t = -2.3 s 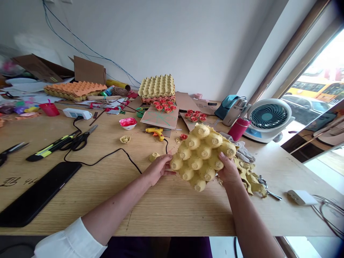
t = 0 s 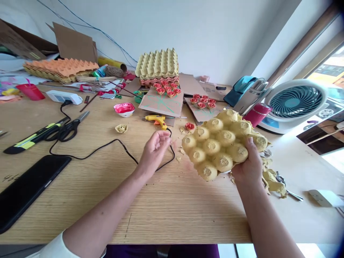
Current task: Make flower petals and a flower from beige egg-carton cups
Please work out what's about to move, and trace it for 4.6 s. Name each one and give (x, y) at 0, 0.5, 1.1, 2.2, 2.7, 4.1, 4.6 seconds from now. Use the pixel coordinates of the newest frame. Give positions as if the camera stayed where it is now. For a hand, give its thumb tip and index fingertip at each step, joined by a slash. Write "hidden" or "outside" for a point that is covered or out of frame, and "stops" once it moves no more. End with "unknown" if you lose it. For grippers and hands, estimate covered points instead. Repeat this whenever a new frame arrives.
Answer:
beige egg-carton section: (221, 144) (207, 149) (204, 163) (201, 164) (199, 163) (204, 158) (212, 149)
left hand: (171, 139)/(170, 136) (183, 151)/(178, 140) (183, 157)/(181, 144) (181, 153)/(181, 141) (182, 151)/(180, 138) (185, 160)/(182, 136) (190, 163)/(182, 136)
right hand: (248, 137)/(240, 131) (262, 145)/(233, 132) (234, 151)/(221, 147) (232, 149)/(220, 145) (230, 146)/(218, 142) (240, 144)/(223, 138) (249, 142)/(235, 131)

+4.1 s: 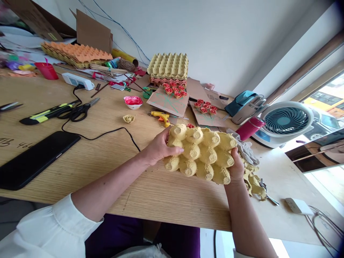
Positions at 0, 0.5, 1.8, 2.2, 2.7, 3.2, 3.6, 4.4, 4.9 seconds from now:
beige egg-carton section: (200, 153) (207, 147) (204, 145) (205, 145) (195, 148) (195, 150) (195, 151) (198, 151) (199, 152)
left hand: (185, 151)/(184, 132) (188, 155)/(184, 132) (185, 152)/(186, 135) (187, 151)/(187, 135) (178, 133)/(170, 129) (179, 138)/(174, 130) (180, 140)/(175, 131) (180, 140)/(177, 130) (180, 141)/(180, 132)
right hand: (232, 146)/(219, 141) (240, 145)/(229, 135) (238, 145)/(223, 139) (239, 145)/(223, 140) (225, 151)/(210, 145) (226, 151)/(214, 144) (227, 151)/(217, 144) (230, 149)/(217, 144) (231, 149)/(218, 144)

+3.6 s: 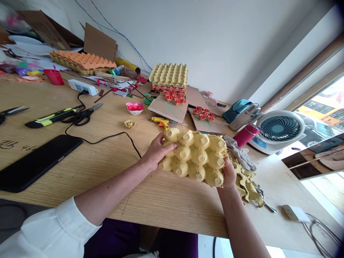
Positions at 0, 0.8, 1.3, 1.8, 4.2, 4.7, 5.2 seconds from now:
beige egg-carton section: (193, 156) (196, 156) (197, 157) (200, 156) (263, 164) (252, 167) (257, 172)
beige egg-carton cup: hidden hidden hidden hidden (162, 124) (171, 131) (184, 139)
beige egg-carton cup: hidden hidden hidden hidden (164, 135) (169, 143) (181, 152)
beige egg-carton cup: hidden hidden hidden hidden (164, 148) (167, 157) (177, 165)
left hand: (179, 145)/(174, 136) (179, 146)/(176, 136) (179, 147)/(179, 138) (176, 144)/(180, 142) (163, 132)/(164, 128) (171, 141)/(172, 132) (187, 157)/(183, 143)
right hand: (224, 156)/(214, 150) (227, 155)/(214, 150) (227, 155)/(215, 150) (224, 152)/(214, 148) (282, 166)/(273, 165) (269, 172)/(269, 175) (200, 153)/(197, 147)

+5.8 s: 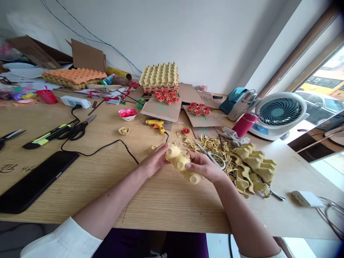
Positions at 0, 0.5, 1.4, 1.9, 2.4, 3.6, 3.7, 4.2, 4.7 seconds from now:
beige egg-carton cup: (173, 152) (169, 149) (194, 131) (169, 141) (164, 138) (159, 135) (159, 135) (164, 138) (166, 149)
beige egg-carton cup: (182, 163) (183, 151) (204, 140) (181, 147) (176, 142) (170, 138) (171, 139) (177, 144) (180, 153)
beige egg-carton cup: (193, 176) (197, 155) (213, 150) (195, 154) (190, 148) (184, 143) (185, 144) (191, 150) (194, 157)
left hand: (169, 144)/(176, 146) (170, 143)/(171, 144) (167, 140)/(175, 140) (173, 146)/(173, 141) (166, 141)/(168, 133) (161, 138)/(163, 134) (162, 139)/(164, 134) (169, 144)/(169, 138) (173, 148)/(174, 145)
right hand: (186, 166)/(185, 165) (211, 152)/(191, 141) (217, 139)/(212, 136) (207, 140)/(191, 140) (167, 166)/(165, 164) (234, 150)/(231, 150) (238, 149)/(234, 150) (207, 143)/(198, 139) (192, 159)/(188, 149)

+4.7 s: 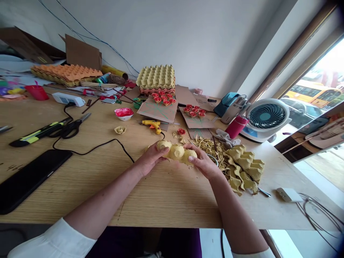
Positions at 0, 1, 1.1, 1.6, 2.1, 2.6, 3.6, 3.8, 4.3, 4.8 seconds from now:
beige egg-carton cup: (163, 148) (167, 155) (167, 155) (168, 157) (161, 157) (174, 180) (173, 176) stops
beige egg-carton cup: (176, 152) (182, 160) (182, 160) (185, 164) (210, 155) (187, 159) (170, 152) (170, 155) (170, 155) (173, 164)
beige egg-carton cup: (190, 156) (197, 165) (197, 165) (201, 166) (221, 161) (202, 163) (184, 155) (184, 160) (185, 163) (190, 168)
left hand: (170, 147)/(171, 144) (176, 161)/(175, 151) (175, 161)/(175, 150) (174, 165)/(177, 152) (164, 162)/(173, 149) (181, 190)/(182, 178) (178, 160)/(175, 146) (180, 162)/(175, 149) (179, 163)/(177, 149) (176, 166)/(183, 154)
right hand: (188, 158)/(183, 148) (193, 159)/(185, 154) (194, 159)/(186, 154) (200, 161)/(189, 156) (218, 149)/(208, 148) (200, 150)/(191, 150) (185, 152)/(182, 149) (181, 155)/(179, 151) (185, 156)/(182, 150) (192, 160)/(185, 154)

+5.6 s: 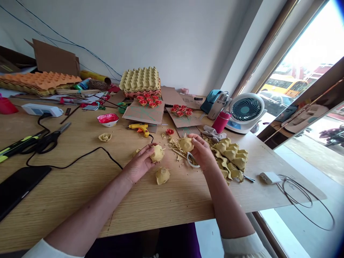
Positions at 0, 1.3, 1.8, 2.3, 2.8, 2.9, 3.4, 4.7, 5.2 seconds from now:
beige egg-carton cup: (162, 176) (162, 176) (162, 176) (162, 176) (162, 176) (162, 176) (162, 176) (152, 143) (154, 147)
beige egg-carton cup: (157, 153) (141, 138) (136, 140) (135, 144) (133, 144) stops
beige egg-carton cup: (187, 145) (193, 147) (193, 148) (199, 142) (197, 141) (197, 141) hidden hidden hidden
white-handled scissors: (192, 159) (192, 159) (192, 159) (192, 159) (189, 156) (190, 156) (183, 145) (184, 140) (168, 151)
left hand: (156, 149)/(156, 145) (139, 139)/(138, 137) (136, 141)/(136, 139) (134, 148)/(138, 145) (136, 143)/(139, 144) (138, 145)/(140, 146) (141, 158)/(143, 153) (147, 142)/(151, 142) (153, 151)/(152, 143)
right hand: (193, 139)/(190, 137) (185, 144)/(181, 146) (186, 144)/(184, 148) (195, 144)/(193, 145) (192, 155)/(196, 157) (193, 153)/(196, 156) (188, 146)/(189, 145) (188, 147)/(192, 142) (171, 155)/(174, 153)

